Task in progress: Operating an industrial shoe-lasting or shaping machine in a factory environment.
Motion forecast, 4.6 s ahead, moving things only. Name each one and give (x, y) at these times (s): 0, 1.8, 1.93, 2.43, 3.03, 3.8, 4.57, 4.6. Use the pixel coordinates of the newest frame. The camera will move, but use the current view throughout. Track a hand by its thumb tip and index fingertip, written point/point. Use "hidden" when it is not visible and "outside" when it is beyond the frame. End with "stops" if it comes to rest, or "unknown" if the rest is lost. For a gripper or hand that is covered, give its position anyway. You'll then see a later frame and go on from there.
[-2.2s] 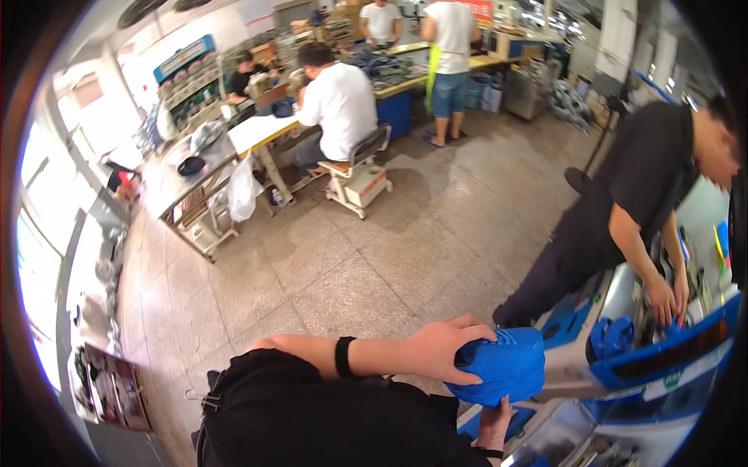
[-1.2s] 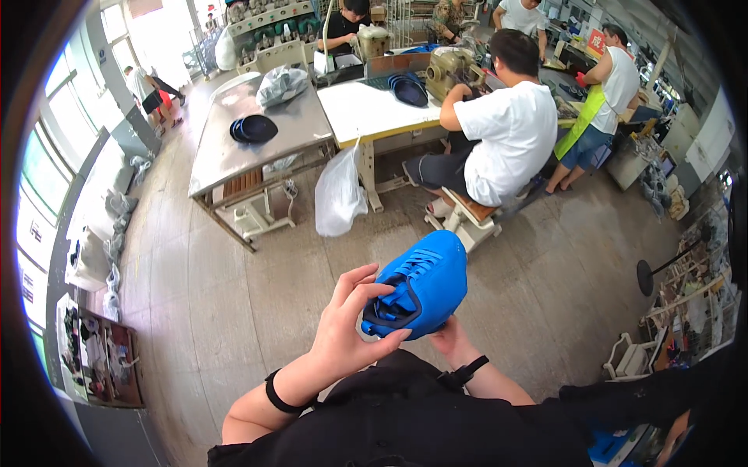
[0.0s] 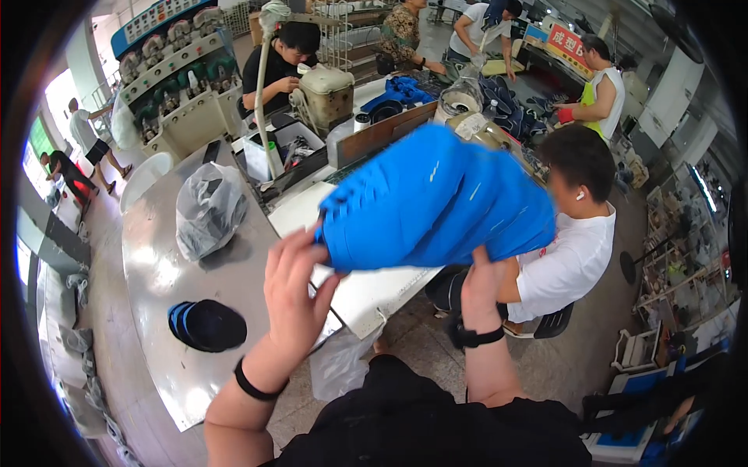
stack of blue laced shoe uppers: (432, 204) (403, 97) (403, 97) (403, 97) (403, 97) hidden hidden hidden
stack of blue and black shoe uppers: (207, 326) (207, 326) (207, 326) (207, 326) (218, 319) outside outside outside
left hand: (338, 273)/(328, 247) (358, 208)/(366, 208) (351, 229)/(361, 231) (229, 293)/(208, 283) (205, 315)/(207, 311) outside outside outside
right hand: (474, 237)/(489, 219) (412, 72)/(427, 71) (415, 75)/(421, 74) (377, 200)/(375, 196) (326, 345)/(326, 340) outside outside outside

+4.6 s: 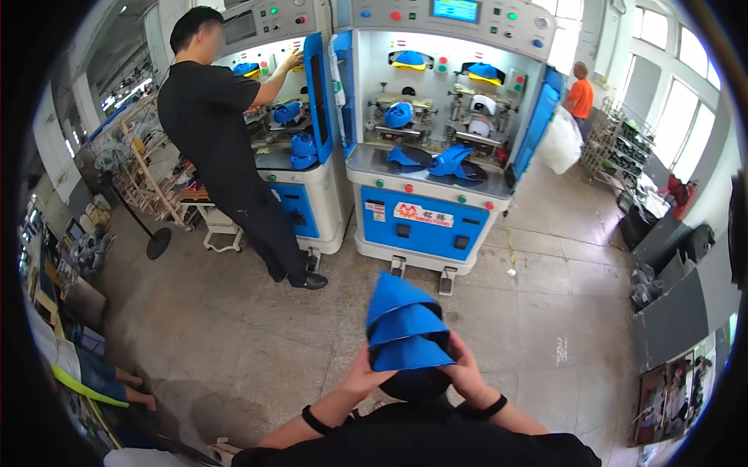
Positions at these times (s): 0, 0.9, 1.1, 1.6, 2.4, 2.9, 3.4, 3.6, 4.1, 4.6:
stack of blue and black shoe uppers: (409, 336) (305, 213) (280, 193) (243, 148) hidden hidden hidden hidden hidden hidden
blue shoe upper: (399, 114) (399, 114) (399, 114) (399, 114) (399, 114) (401, 117) (404, 119) (454, 145) (484, 164) (484, 165)
left hand: (399, 369)/(387, 336) (302, 199)/(297, 202) (275, 177)/(279, 180) (285, 200)/(289, 207) (391, 161)/(385, 159) (380, 128)/(378, 135) (397, 131)/(394, 134) (382, 144)/(383, 147) (398, 148)/(396, 147) (406, 119)/(405, 121)
right hand: (429, 365)/(437, 328) (408, 206)/(404, 205) (401, 195)/(398, 197) (400, 161)/(400, 162) (490, 182)/(493, 186) (433, 86)/(433, 84) (397, 140)/(402, 132) (447, 165)/(452, 157) (482, 172)/(492, 160) (410, 56)/(415, 55)

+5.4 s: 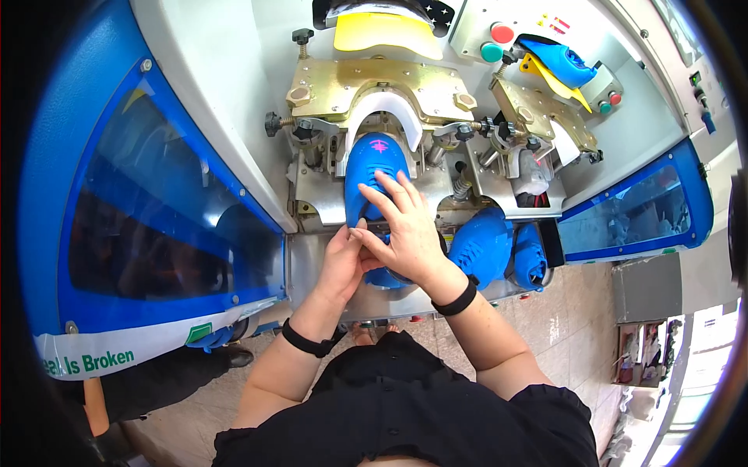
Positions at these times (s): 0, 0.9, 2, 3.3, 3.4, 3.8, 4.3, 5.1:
blue shoe upper: (375, 177) (377, 177) (369, 192) (375, 188) stops
blue shoe upper: (559, 62) (559, 62) (559, 62) (559, 62) (559, 62) (559, 62) (559, 62) (541, 222)
blue shoe upper: (388, 276) (388, 276) (413, 264) (453, 106) (428, 44) (386, 2) stops
left hand: (359, 222)/(373, 219) (356, 221)/(370, 223) (338, 233)/(353, 229) (391, 262)/(406, 202) (366, 276)/(389, 217) (313, 284)/(340, 264) (370, 266)/(401, 261) (513, 254)/(508, 246)
right hand: (361, 232)/(368, 189) (360, 230)/(367, 191) (399, 280)/(405, 244) (497, 202)/(509, 183) (463, 116)/(480, 85) (412, 28)/(438, 4) (516, 70)/(533, 62) (537, 264)/(551, 257)

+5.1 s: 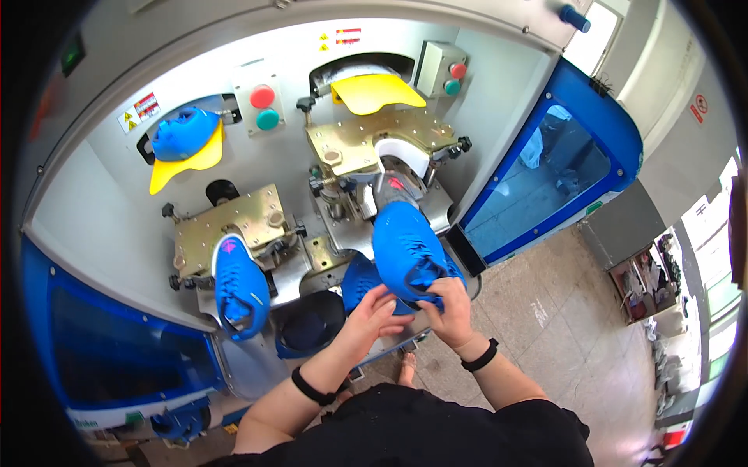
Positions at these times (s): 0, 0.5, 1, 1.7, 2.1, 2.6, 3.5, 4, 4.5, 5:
blue shoe upper: (411, 253) (399, 211) (398, 210) (399, 216) (398, 218) (405, 218) stops
blue shoe upper: (309, 323) (309, 323) (309, 323) (309, 323) (309, 323) (306, 325) (351, 250) (389, 98) (371, 74) (371, 74)
left hand: (389, 299)/(391, 288) (397, 245)/(397, 247) (395, 243)/(401, 247) (397, 246)/(397, 259) (398, 249)/(397, 259) (317, 342)/(316, 342) (344, 301)/(356, 275) (302, 320)/(317, 292) (282, 341)/(299, 322) (314, 319)/(330, 313)
right hand: (421, 298)/(433, 286) (406, 249)/(404, 219) (404, 242)/(401, 217) (391, 236)/(390, 201) (394, 240)/(391, 203) (337, 346)/(329, 335) (393, 329)/(425, 307) (409, 111)/(417, 92) (432, 107)/(435, 93) (452, 228)/(457, 224)

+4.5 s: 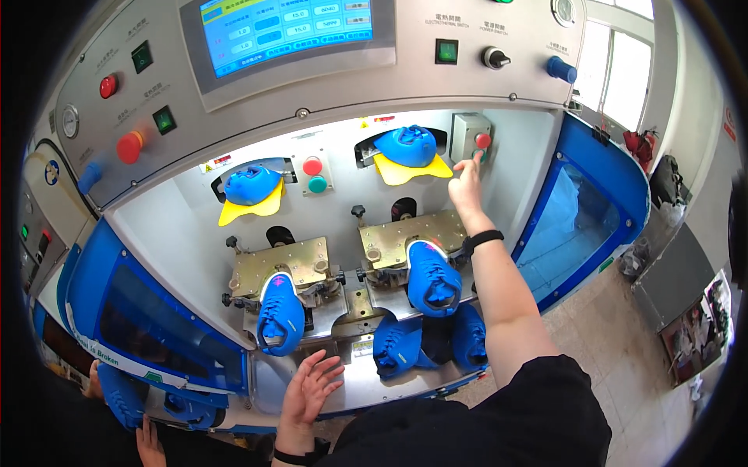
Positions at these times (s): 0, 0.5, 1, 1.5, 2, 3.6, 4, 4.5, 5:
small stack of blue shoe uppers: (409, 343) (409, 343) (404, 343) (376, 359) (384, 345) stops
left hand: (304, 362)/(323, 351) (337, 351)/(353, 350) (381, 381)/(374, 372) (343, 371)/(348, 372) (267, 348)/(287, 347) (276, 334)/(290, 338) (281, 340)/(291, 337) stops
right hand: (466, 176)/(468, 162) (475, 288)/(480, 286) (415, 370)/(412, 358) (379, 380)/(378, 371) (303, 365)/(292, 345) (296, 364)/(289, 340) (312, 372)/(297, 345) unknown

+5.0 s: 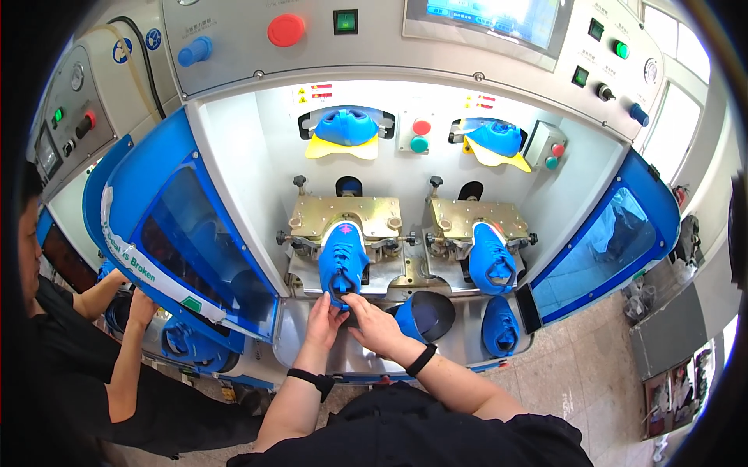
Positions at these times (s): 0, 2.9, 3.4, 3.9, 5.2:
blue shoe upper: (342, 264) (334, 282) (406, 331) (505, 327) hidden
left hand: (325, 294)/(333, 293) (304, 310)/(321, 304) (372, 350)/(388, 334) (486, 339)/(477, 364) (360, 333)/(373, 338)

